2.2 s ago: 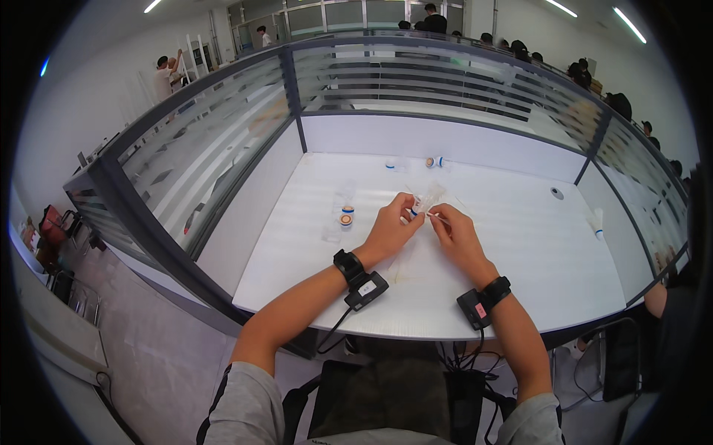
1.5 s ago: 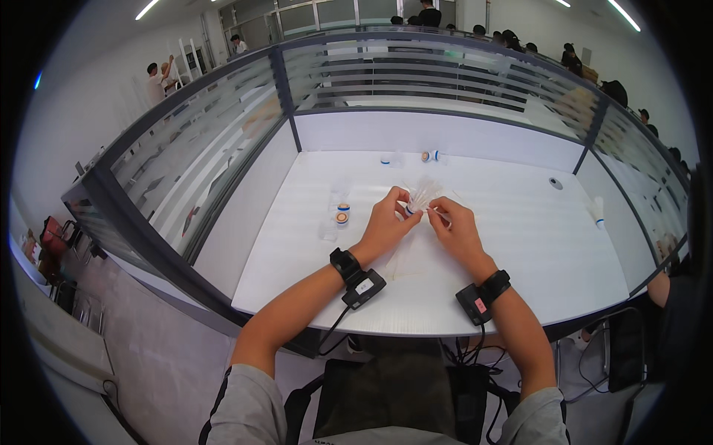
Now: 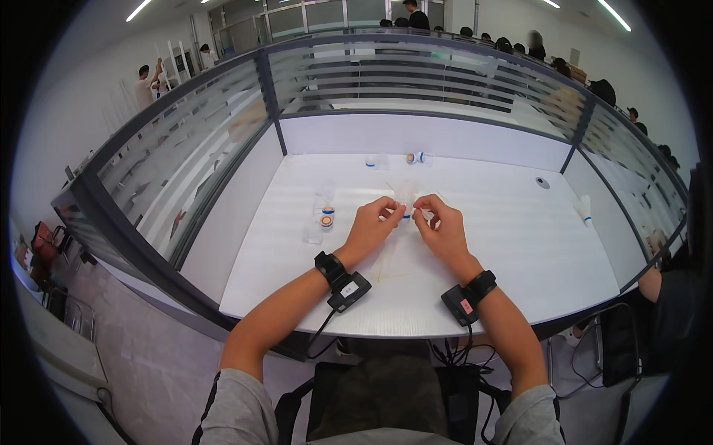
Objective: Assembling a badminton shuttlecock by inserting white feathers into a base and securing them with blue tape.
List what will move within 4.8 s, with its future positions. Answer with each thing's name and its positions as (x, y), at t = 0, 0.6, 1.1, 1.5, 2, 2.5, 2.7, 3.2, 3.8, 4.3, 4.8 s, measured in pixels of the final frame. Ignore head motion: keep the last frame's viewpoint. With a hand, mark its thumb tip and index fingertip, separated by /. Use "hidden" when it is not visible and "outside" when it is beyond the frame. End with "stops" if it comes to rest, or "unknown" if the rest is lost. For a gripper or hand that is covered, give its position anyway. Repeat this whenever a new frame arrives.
white feather: (423, 211) (419, 207) (416, 207) (418, 205) (418, 199) (433, 196) (433, 197) (430, 198) (429, 197) (430, 195) (422, 201)
left hand: (403, 206)/(399, 209) (399, 208)/(400, 205) (393, 210)/(397, 206) (400, 210)/(398, 205) (396, 210)/(393, 205) (397, 211)/(392, 206) (400, 212)/(393, 208) (407, 220)/(394, 221) stops
right hand: (416, 209)/(418, 201) (416, 208)/(415, 201) (414, 209)/(413, 204) (414, 209)/(413, 203) (415, 208)/(415, 203) (423, 199)/(419, 196) stops

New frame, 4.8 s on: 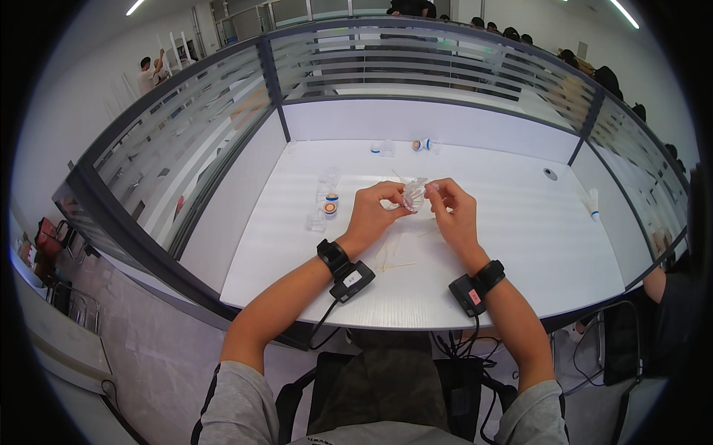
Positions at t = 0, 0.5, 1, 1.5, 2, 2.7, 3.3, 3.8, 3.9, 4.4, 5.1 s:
partly assembled shuttlecock with blue band: (413, 198) (412, 196) (413, 198) (414, 199) (417, 200) (401, 188) (408, 190) (386, 197) (392, 194) (411, 196) (402, 193)
left hand: (411, 208)/(404, 204) (411, 208)/(406, 203) (410, 207)/(408, 202) (410, 208)/(409, 205) (412, 207)/(411, 204) (406, 192)/(397, 192) (402, 194)/(393, 194) stops
right hand: (430, 185)/(428, 186) (432, 184)/(428, 185) (432, 186)/(429, 185) (431, 188)/(427, 188) (431, 187)/(428, 189) (421, 208)/(428, 192) (420, 207)/(427, 192) (425, 202)/(433, 187) stops

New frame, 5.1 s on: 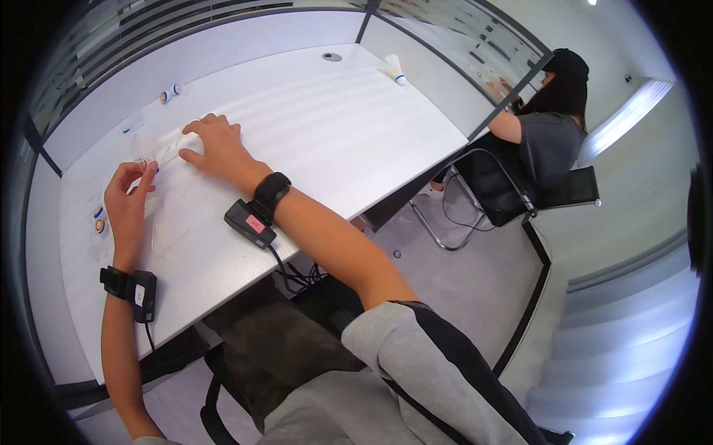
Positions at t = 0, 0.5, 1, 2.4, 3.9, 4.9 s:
partly assembled shuttlecock with blue band: (150, 162) (154, 151) (161, 158) (159, 165) (176, 179) (168, 174)
left hand: (147, 163)/(144, 171) (156, 158)/(152, 160) (152, 162)/(154, 159) (160, 171)/(157, 171) (173, 190)/(162, 187) (163, 183)/(156, 178)
right hand: (178, 155)/(182, 132) (182, 147)/(188, 137) (166, 153)/(171, 141) (179, 161)/(177, 147) (190, 176)/(181, 152) (185, 198)/(181, 176)

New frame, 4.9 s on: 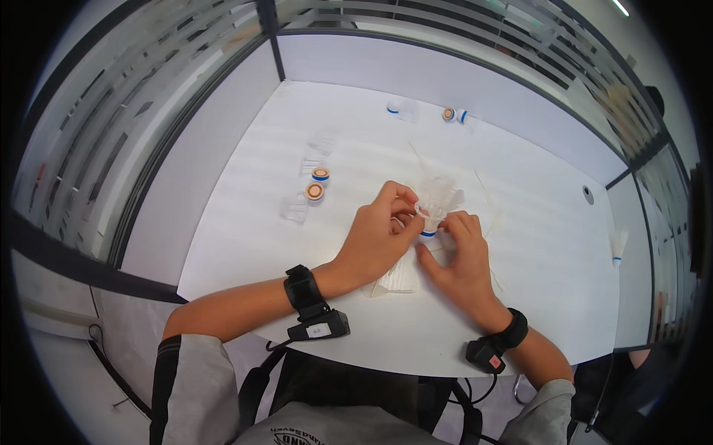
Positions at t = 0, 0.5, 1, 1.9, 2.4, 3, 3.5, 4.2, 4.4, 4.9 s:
partly assembled shuttlecock with blue band: (431, 217) (445, 224) (470, 215) (464, 221) (444, 225) (467, 219) (480, 221) (471, 214) (474, 216) (470, 223)
white feather: hidden hidden hidden (436, 237) (424, 217) (419, 203) (412, 195) (431, 200) (427, 195) (413, 198)
left hand: (421, 221)/(416, 207) (430, 231)/(428, 211) (419, 234)/(421, 199) (423, 232)/(426, 223) (417, 223)/(424, 213) (416, 207)/(427, 197) (415, 202)/(422, 196) (425, 211)/(424, 203) (424, 207)/(422, 198) (420, 210)/(417, 207)
right hand: (428, 251)/(442, 232) (429, 246)/(443, 233) (455, 227)/(457, 218) (452, 229)/(455, 222) (435, 239)/(440, 224) (465, 232)/(459, 206) (476, 229)/(472, 218) (461, 230)/(471, 206) (459, 229)/(470, 205) (448, 240)/(466, 216)

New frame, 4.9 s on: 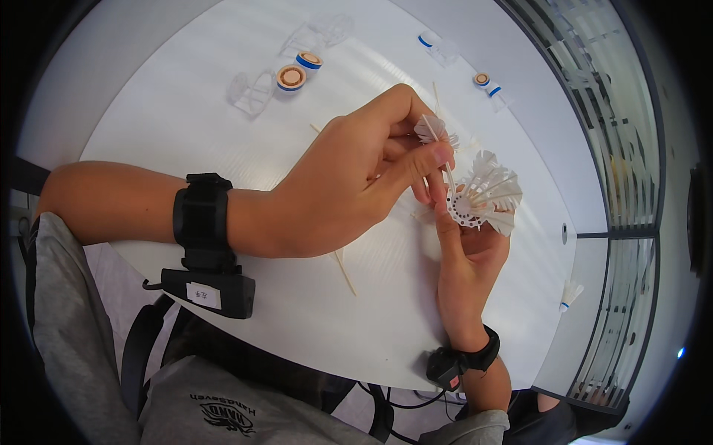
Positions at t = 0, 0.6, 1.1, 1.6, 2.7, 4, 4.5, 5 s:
partly assembled shuttlecock with blue band: (475, 201) (464, 204) (463, 201) (458, 201) (468, 212) (470, 219) (472, 216) (465, 197)
white feather: (435, 136) (438, 143) (436, 144) (437, 151) (449, 168) (448, 189) (447, 179) hidden
left hand: (440, 157)/(433, 151) (433, 156)/(424, 151) (442, 159)/(430, 152) (443, 164)/(431, 157) (442, 187)/(440, 176) (434, 200)/(430, 195) (449, 192)/(438, 187) (436, 142)/(437, 164)
right hand: (439, 211)/(472, 191) (431, 213)/(468, 201) (434, 209)/(469, 205) (431, 210)/(467, 206) (437, 218)/(473, 205) (435, 227)/(472, 203) (437, 222)/(476, 190) (470, 207)/(471, 188)

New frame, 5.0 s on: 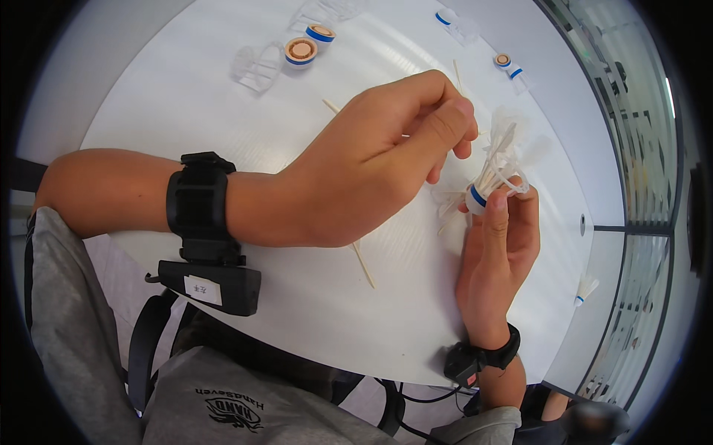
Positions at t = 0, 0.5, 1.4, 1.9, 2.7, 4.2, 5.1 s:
partly assembled shuttlecock with blue band: (490, 181) (487, 182) (477, 115) (476, 121) (483, 137) (472, 167) (467, 155)
white feather: hidden hidden (470, 192) (470, 192) (468, 200) (456, 214) (524, 189)
left hand: (463, 118)/(463, 144) (478, 204)/(480, 165) (465, 150)/(461, 122) (460, 157)/(455, 128) (464, 173)/(453, 145) (449, 176)/(471, 117) (440, 191)/(455, 145)
right hand: (496, 193)/(496, 172) (477, 199)/(493, 172) (431, 209)/(495, 175) (430, 199)/(495, 169) (464, 203)/(506, 186) (429, 205)/(437, 198) (504, 189)/(491, 176)

